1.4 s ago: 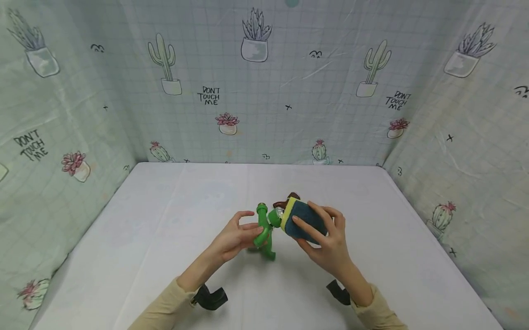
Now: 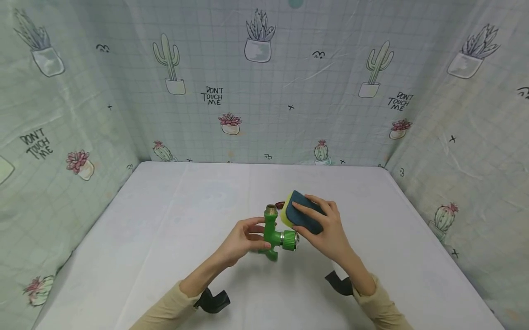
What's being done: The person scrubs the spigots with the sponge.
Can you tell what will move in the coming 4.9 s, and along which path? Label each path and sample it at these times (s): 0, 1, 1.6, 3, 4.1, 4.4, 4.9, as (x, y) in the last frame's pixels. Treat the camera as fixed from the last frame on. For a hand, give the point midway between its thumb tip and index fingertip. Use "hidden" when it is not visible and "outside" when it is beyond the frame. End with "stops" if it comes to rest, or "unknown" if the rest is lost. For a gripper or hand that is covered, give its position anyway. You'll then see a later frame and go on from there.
blue and yellow sponge: (303, 213) (307, 221) (307, 219) (299, 223) (298, 222) (297, 219) (298, 217)
green spigot: (274, 236) (272, 225) (276, 232) (270, 238) (267, 228) (269, 233) (270, 234)
left hand: (271, 234) (267, 216) (258, 217) (269, 232) (261, 224) (262, 227) (266, 221)
right hand: (293, 218) (300, 230) (300, 227) (288, 231) (287, 230) (285, 226) (287, 226)

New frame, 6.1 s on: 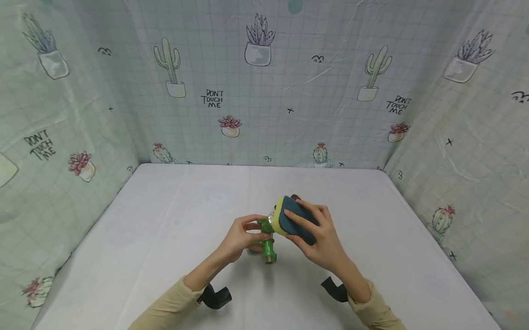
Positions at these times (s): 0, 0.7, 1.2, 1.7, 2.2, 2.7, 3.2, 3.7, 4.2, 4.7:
blue and yellow sponge: (294, 219) (309, 224) (309, 223) (310, 223) (308, 222) (309, 223) (312, 224) stops
green spigot: (268, 236) (232, 197) (224, 196) (224, 209) (220, 212) (214, 212) stops
left hand: (268, 228) (229, 195) (219, 193) (219, 205) (216, 207) (235, 212) (258, 246) (273, 253) (278, 252) (270, 242)
right hand: (286, 227) (300, 230) (300, 229) (300, 228) (299, 227) (300, 228) (302, 230) stops

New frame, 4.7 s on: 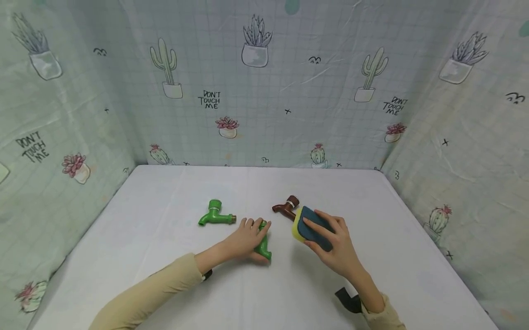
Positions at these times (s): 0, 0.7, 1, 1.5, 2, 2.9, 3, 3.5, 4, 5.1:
blue and yellow sponge: (312, 228) (310, 226) (303, 221) (298, 218) (301, 222) (297, 217) (296, 218) (289, 234) (295, 213) (297, 214)
green spigot: (263, 244) (251, 216) (246, 212) (257, 223) (270, 230) (273, 227) (271, 227) (264, 224) (270, 229) (270, 226)
left hand: (268, 244) (252, 205) (247, 198) (253, 212) (260, 228) (262, 218) (261, 217) (258, 216) (261, 220) (259, 217)
right hand: (304, 233) (301, 232) (294, 227) (289, 226) (291, 229) (287, 224) (286, 225) (278, 245) (284, 220) (288, 221)

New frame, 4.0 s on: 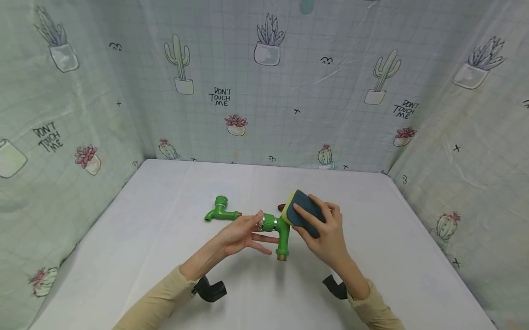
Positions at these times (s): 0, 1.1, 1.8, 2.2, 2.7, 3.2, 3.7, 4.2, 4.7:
blue and yellow sponge: (303, 213) (305, 213) (295, 225) (295, 221) (300, 216) (298, 215) (296, 217) (301, 217) (309, 220)
green spigot: (279, 227) (278, 225) (273, 224) (273, 220) (277, 226) (281, 232) (278, 230) (269, 227) (273, 224)
right hand: (292, 219) (296, 221) (285, 233) (288, 227) (290, 224) (292, 221) (291, 224) (296, 225) (303, 227)

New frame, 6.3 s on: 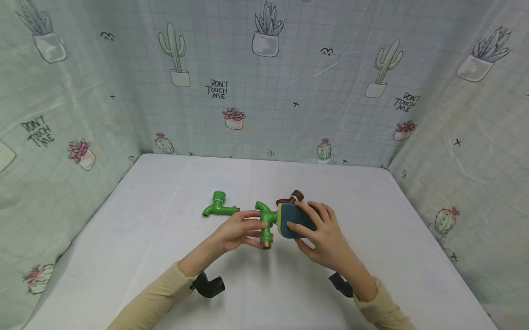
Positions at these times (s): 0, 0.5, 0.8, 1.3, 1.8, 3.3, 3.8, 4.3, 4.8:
blue and yellow sponge: (296, 220) (297, 216) (298, 209) (301, 218) (302, 223) (296, 216) (297, 208) (300, 211) (306, 212)
right hand: (291, 234) (294, 225) (292, 219) (294, 229) (298, 235) (289, 226) (291, 212) (293, 216) (299, 216)

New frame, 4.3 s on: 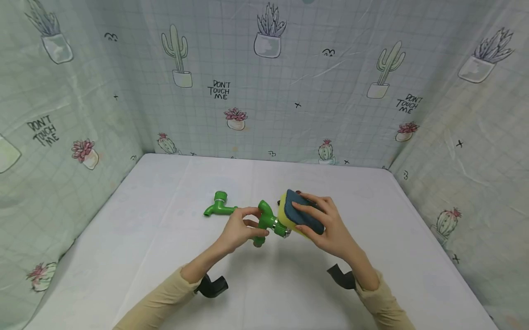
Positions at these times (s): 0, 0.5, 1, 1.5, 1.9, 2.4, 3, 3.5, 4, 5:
blue and yellow sponge: (300, 213) (306, 214) (305, 203) (298, 200) (295, 197) (295, 206) (296, 201) (297, 204) (290, 205) (295, 207)
green spigot: (269, 222) (272, 224) (271, 206) (273, 210) (272, 210) (264, 205) (270, 213) (272, 217) (268, 218) (267, 215)
left hand: (267, 224) (268, 224) (268, 208) (268, 213) (268, 213) (261, 207) (267, 213) stops
right hand: (293, 217) (299, 218) (297, 208) (289, 202) (287, 198) (288, 211) (288, 202) (288, 207) (282, 208) (286, 210)

